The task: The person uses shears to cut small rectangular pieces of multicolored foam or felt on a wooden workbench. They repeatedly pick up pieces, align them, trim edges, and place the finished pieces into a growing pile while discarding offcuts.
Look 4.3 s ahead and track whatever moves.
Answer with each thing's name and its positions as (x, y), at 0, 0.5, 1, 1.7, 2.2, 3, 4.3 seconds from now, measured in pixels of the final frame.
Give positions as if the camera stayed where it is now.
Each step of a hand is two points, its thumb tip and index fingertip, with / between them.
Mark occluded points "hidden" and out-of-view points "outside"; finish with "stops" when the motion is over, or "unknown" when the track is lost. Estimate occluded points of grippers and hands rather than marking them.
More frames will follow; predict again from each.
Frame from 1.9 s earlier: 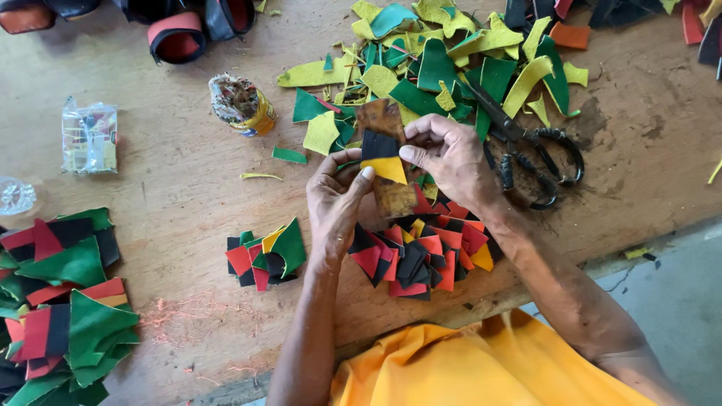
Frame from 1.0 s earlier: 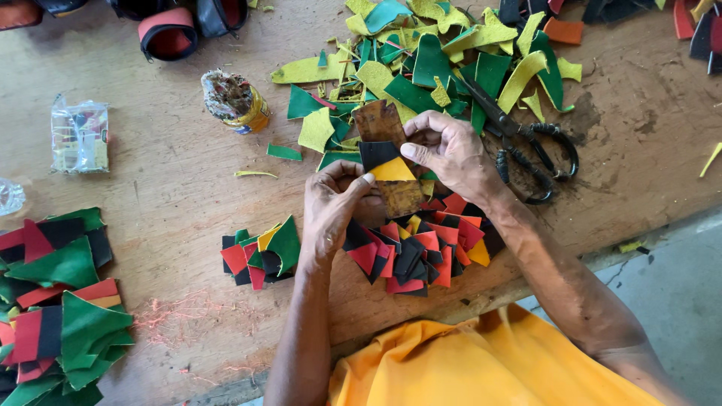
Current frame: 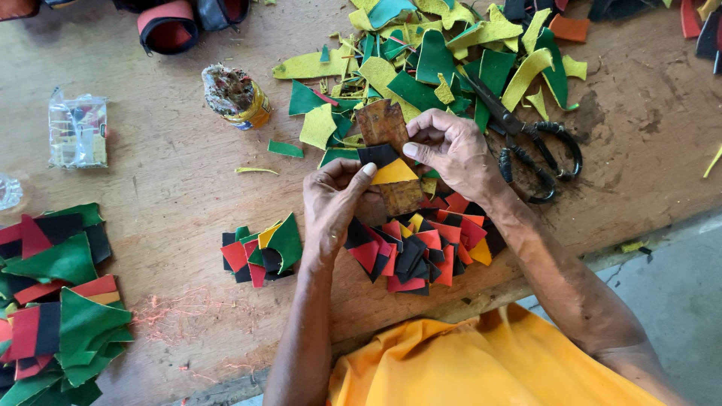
black and yellow patch: (386, 165) (385, 165) (383, 162) (384, 157) (375, 147) (392, 102) (408, 116)
black shears: (517, 131) (517, 131) (517, 131) (497, 119) (500, 129) (439, 158) (450, 163)
left hand: (372, 166)/(372, 169) (369, 166)/(371, 170) (366, 162)/(367, 168) (374, 156)/(370, 151) (366, 145)/(353, 137) (398, 107)/(390, 91) (416, 120)/(409, 101)
right hand: (407, 149)/(410, 137) (407, 151)/(409, 139) (406, 149)/(409, 139) (497, 140)/(508, 128) (504, 148)/(504, 137) (424, 194)/(431, 176) (435, 179)/(446, 182)

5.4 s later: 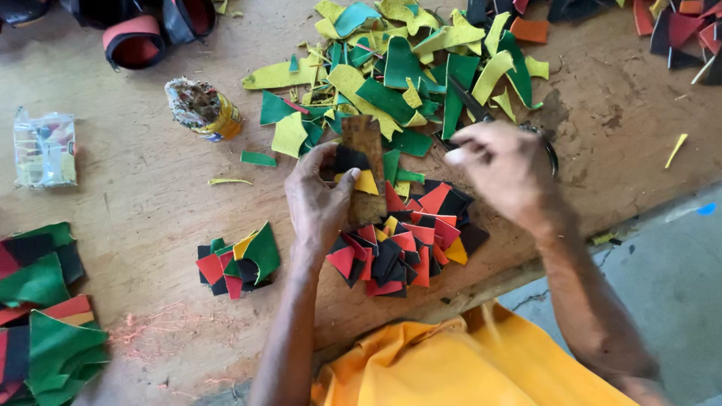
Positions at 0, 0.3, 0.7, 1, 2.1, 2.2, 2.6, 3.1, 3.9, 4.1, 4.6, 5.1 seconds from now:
brown rectangular template: (363, 167) (363, 167) (381, 161) (383, 162) (336, 144) (347, 150) (362, 151) (379, 156) (373, 156) (370, 156) (367, 166) (361, 167)
black and yellow patch: (354, 171) (359, 175) (374, 170) (381, 168) (334, 150) (345, 156) (357, 158) (373, 162) (366, 159) (364, 158) (361, 164) (351, 166)
green triangular piece: (390, 165) (390, 165) (390, 165) (390, 165) (390, 165) (390, 165) (424, 137) (397, 148) (393, 149) (392, 149) (389, 156) (381, 156)
left hand: (355, 172)/(335, 146) (352, 168)/(340, 152) (364, 165)/(357, 154) (370, 163)/(362, 157) (326, 149)/(318, 141) (337, 153)/(328, 141) (352, 157)/(349, 141) (368, 160)/(368, 147) (360, 154)/(359, 147) (357, 153)/(356, 147) (374, 162)/(359, 153) (368, 159)/(350, 150)
right hand: (462, 147)/(458, 136) (385, 155)/(388, 138) (399, 144)/(394, 135) (401, 144)/(396, 135) (420, 140)/(411, 124) (403, 165)/(395, 146) (434, 139)/(427, 123) (410, 145)/(409, 134) (404, 148)/(402, 137) (406, 149)/(398, 135) (401, 154)/(395, 142) (420, 119)/(408, 119)

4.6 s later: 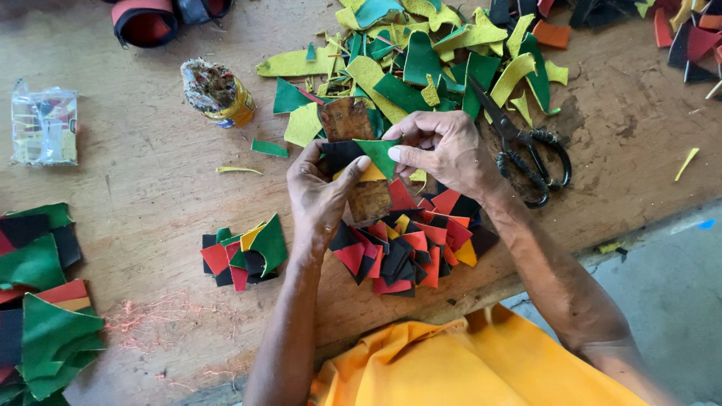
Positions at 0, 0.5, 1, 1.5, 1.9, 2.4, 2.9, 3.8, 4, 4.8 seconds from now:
black and yellow patch: (351, 160) (341, 162) (343, 164) (350, 164) (357, 167) (282, 235) (290, 242) (275, 243) stops
green triangular piece: (379, 153) (371, 154) (372, 157) (380, 159) (379, 152) (324, 215) (301, 241) (292, 246) stops
red and black patch: (347, 248) (347, 248) (347, 248) (347, 248) (347, 248) (347, 248) (347, 248) (347, 248) (370, 246) (370, 185)
left hand: (365, 159)/(350, 149) (359, 156)/(342, 146) (358, 159)/(342, 153) (364, 160)/(344, 145) (356, 151)/(333, 125) (277, 228)/(262, 219) (300, 240)/(272, 220) (350, 239)/(340, 219) (352, 232)/(339, 215) (353, 196)/(338, 192)
right hand: (392, 152)/(387, 140) (413, 119)/(401, 118) (410, 130)/(402, 128) (392, 162)/(388, 147) (391, 151)/(391, 140) (339, 204)/(326, 194) (311, 233)/(284, 210) (381, 203)/(374, 191) (377, 213)/(369, 197) (395, 160)/(378, 162)

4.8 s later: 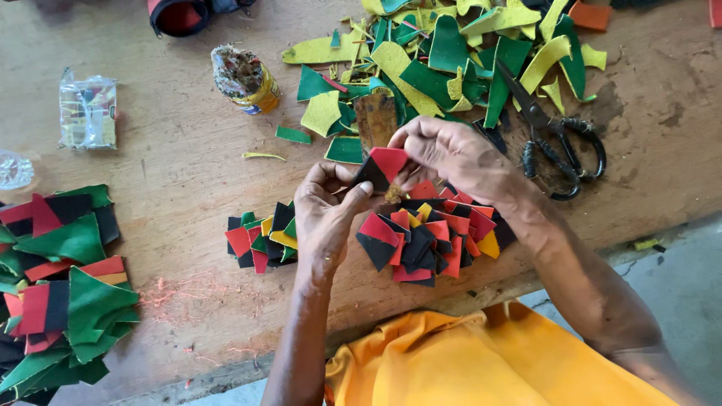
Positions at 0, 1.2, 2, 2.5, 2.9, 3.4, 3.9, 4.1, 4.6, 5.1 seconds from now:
brown rectangular template: (380, 141) (381, 146) (400, 149) (404, 147) (403, 148) (400, 152) (345, 139) (357, 141) (363, 142) (369, 143)
red and black patch: (381, 168) (384, 155) (391, 146) (395, 149) (394, 152) (391, 151) (343, 144) (354, 146) (359, 144) (365, 145)
wide green strip: (428, 82) (428, 82) (428, 82) (428, 82) (428, 82) (428, 82) (428, 84) (435, 88) (410, 149) (401, 152)
left hand: (367, 183)/(351, 178) (368, 152)/(357, 147) (380, 157)/(372, 135) (386, 161)/(379, 140) (385, 158)/(382, 145) (390, 161)/(381, 147) (338, 141)/(333, 132) (352, 146)/(349, 126) (358, 145)/(356, 128) (366, 147)/(364, 131)
right hand: (410, 145)/(393, 148) (395, 137)/(399, 105) (402, 133)/(405, 123) (413, 132)/(416, 124) (411, 135)/(417, 125) (396, 154)/(403, 127) (427, 104)/(428, 64) (424, 86)/(429, 62) (412, 141)/(412, 130) (401, 137)/(403, 130)

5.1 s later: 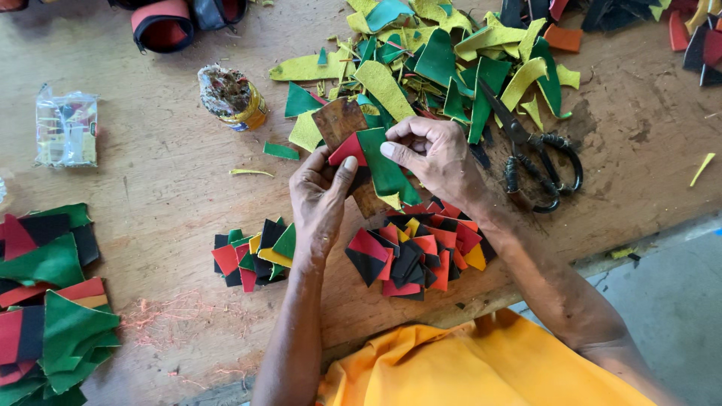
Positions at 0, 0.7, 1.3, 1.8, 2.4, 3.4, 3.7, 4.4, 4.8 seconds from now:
brown rectangular template: (354, 157) (358, 158) (355, 166) (355, 169) (355, 171) (338, 165) (339, 167) (333, 156) (330, 144)
red and black patch: (350, 159) (353, 160) (352, 169) (353, 175) (353, 176) (340, 175) (342, 172) (337, 157) (340, 143)
wide green strip: (386, 165) (389, 167) (388, 170) (390, 174) (389, 175) (360, 145) (360, 142) (351, 122) (349, 106)
left hand: (352, 160)/(349, 143) (355, 159)/(354, 142) (366, 167)/(359, 146) (369, 170)/(363, 152) (369, 170)/(363, 153) (341, 155)/(315, 136) (339, 156)/(303, 127) (334, 146)/(288, 125) (333, 130)/(295, 115)
right hand: (386, 149)/(388, 143) (387, 150)/(390, 143) (384, 155)/(387, 145) (385, 160)/(387, 151) (384, 158)/(388, 151) (393, 167)/(403, 155) (398, 162)/(405, 151) (513, 165)/(540, 141) (522, 159)/(540, 149)

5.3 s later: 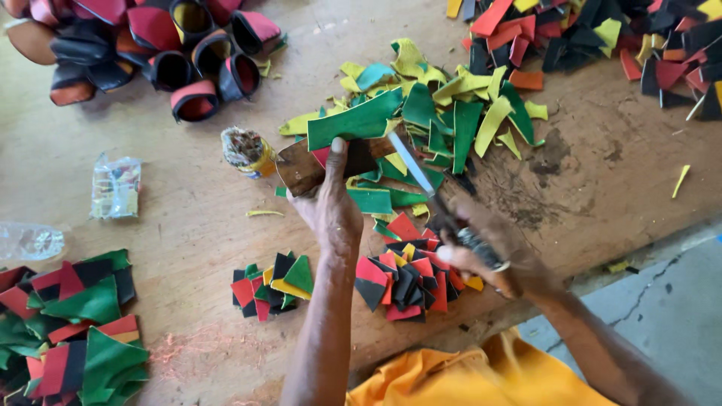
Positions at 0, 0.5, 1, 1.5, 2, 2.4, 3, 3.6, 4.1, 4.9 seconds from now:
brown rectangular template: (336, 158) (340, 157) (353, 164) (357, 166) (348, 173) (359, 172) (367, 176) (359, 214) (369, 221) (362, 218)
black shears: (443, 211) (422, 208) (419, 207) (417, 210) (413, 211) (412, 208) (418, 198) (478, 165) stops
red and black patch: (344, 157) (346, 156) (360, 164) (361, 166) (357, 169) (364, 172) (375, 174) (353, 219) (362, 225) (356, 220)
wide green strip: (353, 123) (353, 117) (365, 126) (369, 129) (367, 132) (373, 137) (371, 146) (374, 201) (383, 212) (383, 209)
left hand: (338, 145)/(306, 141) (336, 147)/(293, 147) (353, 157)/(312, 156) (355, 157)/(316, 157) (349, 159)/(312, 160) (357, 162)/(316, 161) (371, 159)/(340, 154) (366, 211)/(361, 193) (375, 214)/(374, 202) (370, 211)/(358, 184)
right hand: (442, 253)/(441, 230) (417, 243)/(433, 228) (405, 232)/(430, 221) (414, 230)/(430, 219) (398, 230)/(423, 223) (404, 223)/(423, 221) (407, 214)/(423, 215) (479, 195)/(504, 168) (395, 214)/(397, 200) (415, 175)/(405, 179)

